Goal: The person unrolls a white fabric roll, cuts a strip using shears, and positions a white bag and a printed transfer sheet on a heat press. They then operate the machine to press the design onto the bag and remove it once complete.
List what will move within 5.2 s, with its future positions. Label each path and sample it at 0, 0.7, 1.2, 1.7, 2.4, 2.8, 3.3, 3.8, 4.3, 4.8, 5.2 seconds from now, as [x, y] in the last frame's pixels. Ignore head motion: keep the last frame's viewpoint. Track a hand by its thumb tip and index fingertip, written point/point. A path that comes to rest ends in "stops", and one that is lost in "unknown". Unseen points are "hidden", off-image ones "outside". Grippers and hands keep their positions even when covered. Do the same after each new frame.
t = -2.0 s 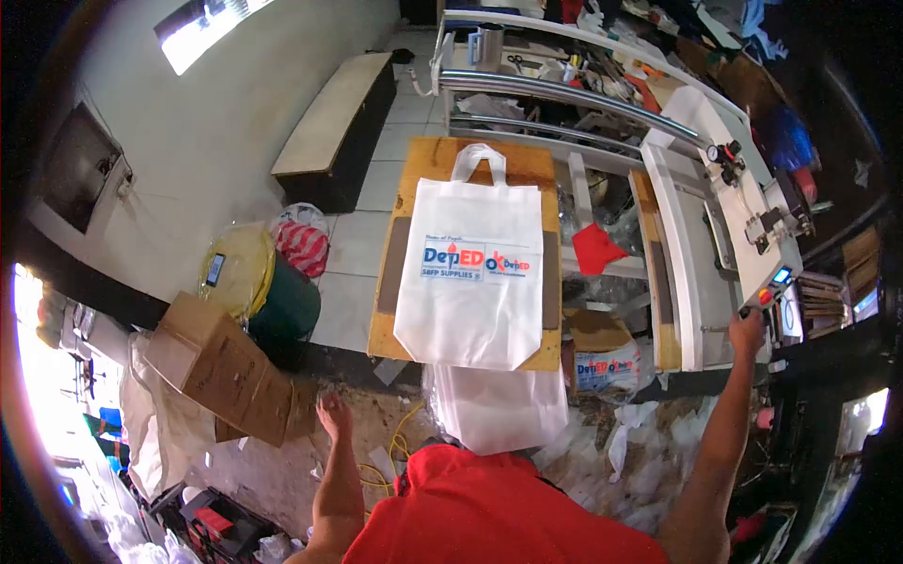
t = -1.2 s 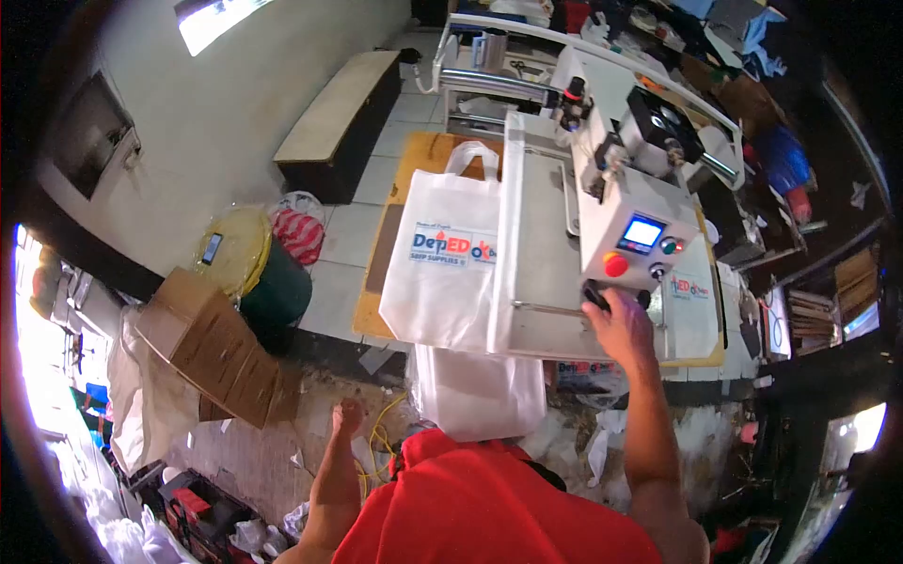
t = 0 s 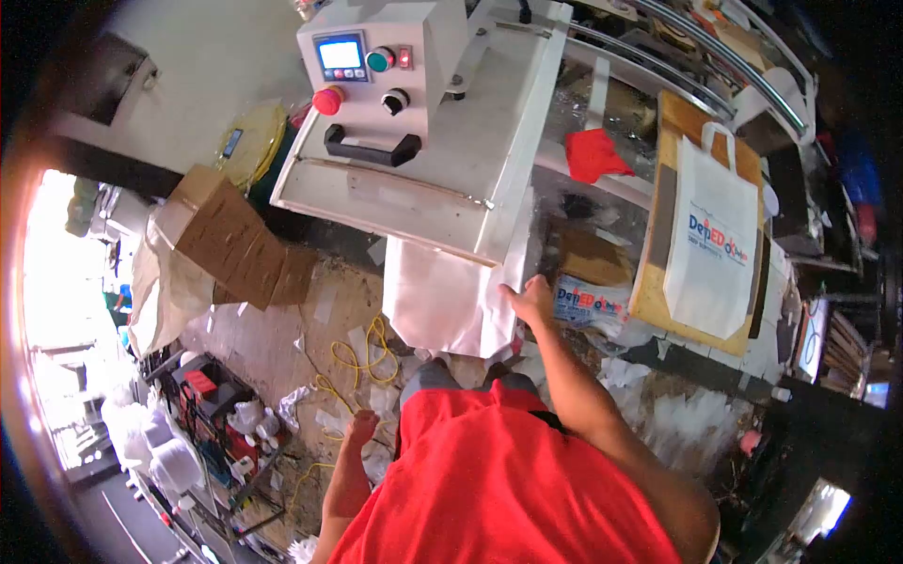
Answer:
white tote bag: [451, 299] [484, 334] [529, 461] [577, 446] [530, 387] [579, 490] [601, 512] [603, 514] [578, 516] [603, 530] [650, 530]
white tote bag: hidden hidden hidden hidden [433, 332] [455, 287] [443, 305] [440, 320] [420, 286] [481, 288] [498, 278]
left hand: [375, 413]/[374, 414] [399, 435]/[404, 428] [462, 442]/[440, 396] [492, 427]/[477, 396] [401, 356]/[407, 344] [394, 282]/[396, 274] [375, 293]/[374, 302] [381, 325]/[386, 323] [368, 299]/[368, 298] [442, 300]/[425, 302] [595, 449]/[600, 394]
right hand: [501, 286]/[530, 279] [537, 322]/[536, 308] [618, 418]/[617, 395] [654, 399]/[652, 376] [588, 384]/[591, 370] [659, 469]/[663, 453] [675, 508]/[682, 490] [661, 522]/[670, 505] [650, 510]/[656, 495] [660, 525]/[673, 506] [728, 507]/[758, 480]

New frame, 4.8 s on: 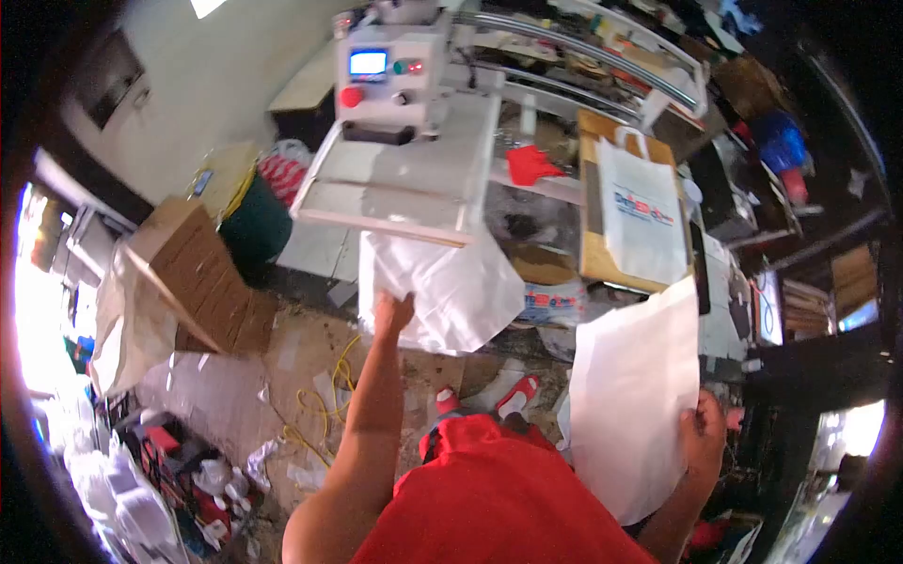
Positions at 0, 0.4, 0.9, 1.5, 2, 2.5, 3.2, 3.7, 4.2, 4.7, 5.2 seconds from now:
white tote bag: [635, 398] [650, 362] [773, 144] [638, 216] stops
white tote bag: [449, 289] [465, 272] stops
left hand: [418, 291]/[401, 299] [592, 340]/[579, 303] [769, 102]/[780, 76] [619, 217]/[613, 202] [625, 222]/[616, 209] [642, 210]/[639, 190] [615, 229]/[604, 223] [611, 231]/[604, 228] [613, 233]/[607, 226] [613, 235]/[608, 229] [537, 286]/[531, 287]
right hand: [684, 412]/[686, 392] [736, 357]/[748, 328] [846, 201]/[851, 194] [678, 231]/[676, 221] [682, 235]/[683, 220] [644, 212]/[644, 195] [686, 245]/[689, 246] [681, 253]/[687, 247] [683, 253]/[689, 248] [681, 253]/[686, 249] [674, 317]/[676, 319]

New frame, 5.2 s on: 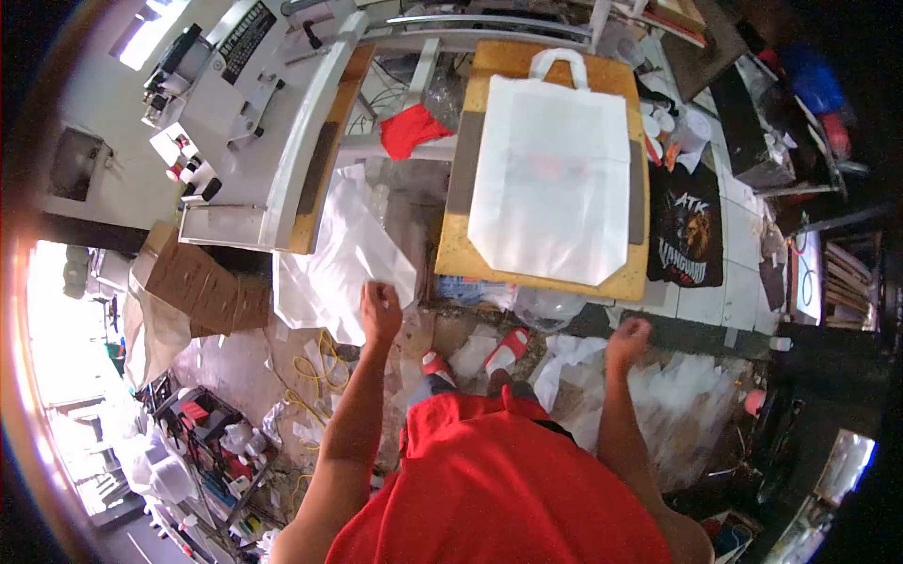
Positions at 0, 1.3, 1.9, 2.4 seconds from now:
printed logo transfer sheet: [474, 290] [453, 342] [551, 171] [551, 162]
left hand: [390, 287]/[386, 288] [407, 340]/[405, 303] [504, 156]/[489, 144] [528, 163]/[534, 148]
right hand: [623, 314]/[628, 316] [489, 324]/[486, 316] [618, 157]/[623, 152] [583, 170]/[588, 153]

